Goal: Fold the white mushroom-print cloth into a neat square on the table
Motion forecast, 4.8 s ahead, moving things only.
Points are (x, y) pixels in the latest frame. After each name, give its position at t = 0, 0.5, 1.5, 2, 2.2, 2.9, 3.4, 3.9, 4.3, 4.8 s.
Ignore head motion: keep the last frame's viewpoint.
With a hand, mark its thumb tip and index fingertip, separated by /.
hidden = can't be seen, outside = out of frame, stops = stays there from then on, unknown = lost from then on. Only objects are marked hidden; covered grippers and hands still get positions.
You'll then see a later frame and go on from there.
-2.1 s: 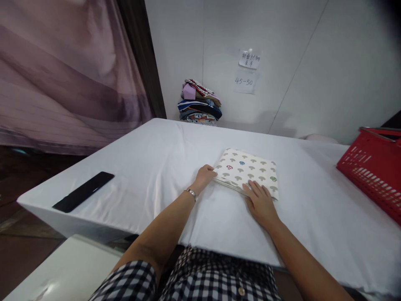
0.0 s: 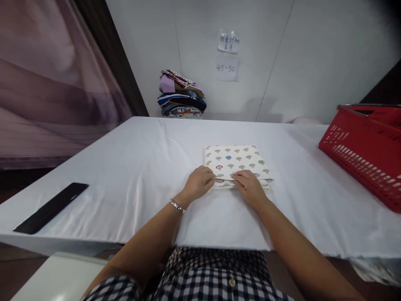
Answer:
left hand: (215, 179)/(216, 182) (216, 182)/(215, 184) (218, 185)/(215, 182) (217, 182)/(215, 184) (216, 182)/(215, 185) (225, 181)/(230, 177) stops
right hand: (235, 180)/(229, 178) (236, 184)/(229, 179) (236, 182)/(231, 180) (234, 184)/(230, 182) (234, 182)/(230, 181) (253, 178)/(248, 174) (270, 170)/(271, 178) (266, 179)/(268, 182) (266, 180)/(273, 182) (267, 175)/(268, 176)

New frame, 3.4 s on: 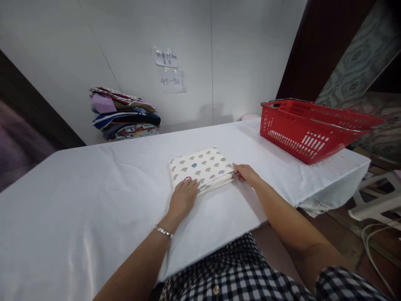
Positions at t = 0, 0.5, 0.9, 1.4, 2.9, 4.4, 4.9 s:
left hand: (197, 190)/(201, 184) (197, 190)/(201, 184) (197, 190)/(200, 185) (196, 190)/(200, 185) (204, 185)/(206, 183) (205, 186)/(205, 190) (205, 186)/(206, 190)
right hand: (232, 166)/(235, 172) (232, 174)/(234, 176) (232, 174)/(237, 174) (231, 170)/(232, 170) (222, 176)/(218, 176) (225, 179)/(220, 179) (224, 180)/(219, 180)

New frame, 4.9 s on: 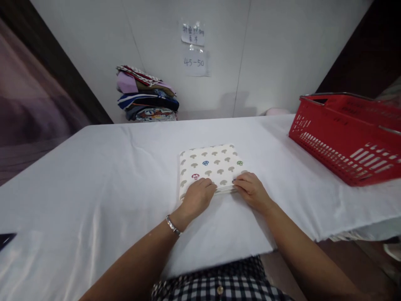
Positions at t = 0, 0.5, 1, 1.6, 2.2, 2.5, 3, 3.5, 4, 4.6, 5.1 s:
left hand: (214, 188)/(214, 192) (216, 190)/(216, 191) (207, 192)/(208, 194) (185, 200)/(188, 195) (191, 197)/(195, 193) (192, 196)/(195, 196) (194, 195)/(202, 189) (195, 196)/(200, 194) (206, 194)/(210, 187) (211, 204)/(208, 182) (202, 163)/(197, 155)
right hand: (236, 186)/(231, 184) (237, 187)/(231, 186) (232, 193)/(223, 191) (225, 190)/(221, 187) (226, 190)/(223, 189) (226, 190)/(222, 189) (224, 191)/(219, 189) (217, 193)/(212, 189) (215, 192)/(211, 191) (217, 165)/(220, 155) (218, 166)/(221, 157)

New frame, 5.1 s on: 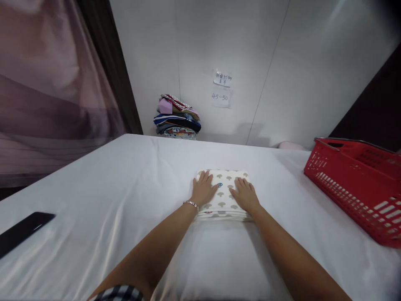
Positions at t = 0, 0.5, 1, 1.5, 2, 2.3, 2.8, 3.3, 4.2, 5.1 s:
white mushroom-print cloth: (224, 194) (227, 194) (228, 195) (226, 196) (231, 200) (231, 199) (227, 192) stops
left hand: (219, 185)/(214, 176) (218, 186)/(214, 177) (217, 185)/(213, 177) (205, 193)/(198, 186) (215, 216)/(206, 202) (217, 215)/(216, 207) (244, 212)/(243, 211) (245, 209)/(244, 213) (246, 210)/(244, 214) (246, 211)/(244, 210)
right hand: (232, 190)/(236, 182) (233, 178)/(239, 171) (241, 186)/(243, 179) (254, 212)/(253, 202) (262, 197)/(262, 188) (272, 197)/(270, 192) (264, 206)/(264, 210) (257, 206)/(257, 213) (254, 211)/(254, 218) (261, 209)/(259, 212)

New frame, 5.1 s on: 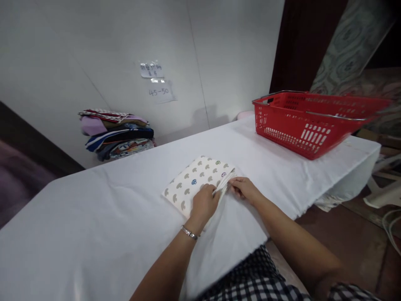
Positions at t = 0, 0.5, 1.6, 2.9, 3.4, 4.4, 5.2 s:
left hand: (218, 192)/(217, 192) (217, 192)/(217, 193) (218, 192)/(217, 195) (218, 194)/(219, 193) (222, 199)/(220, 192) (212, 220)/(210, 206) (201, 222)/(201, 209)
right hand: (229, 183)/(230, 186) (226, 189)/(226, 191) (229, 187)/(231, 191) (232, 176)/(232, 178) (230, 171)/(234, 174) (228, 205)/(226, 203) (214, 219)/(210, 217)

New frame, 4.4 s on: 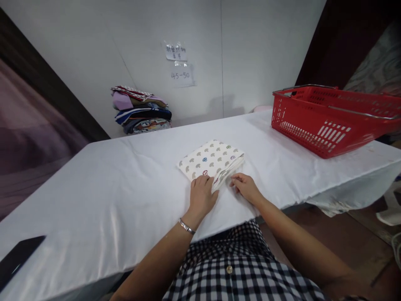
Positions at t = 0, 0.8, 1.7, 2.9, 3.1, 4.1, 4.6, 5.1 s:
white mushroom-print cloth: (211, 162) (209, 163) (210, 162) (211, 163) (210, 163) (200, 162) (202, 163) (197, 156)
left hand: (216, 191)/(216, 179) (207, 190)/(208, 180) (206, 189)/(208, 183) (201, 186)/(198, 191) (198, 181)/(193, 183) (177, 166)/(167, 166) (179, 155)/(174, 154) (177, 150)/(172, 151)
right hand: (232, 181)/(231, 180) (218, 190)/(215, 188) (221, 179)/(215, 179) (205, 192)/(201, 190) (205, 193)/(201, 192) (224, 157)/(226, 151) (216, 148)/(220, 141) (216, 147)/(219, 144)

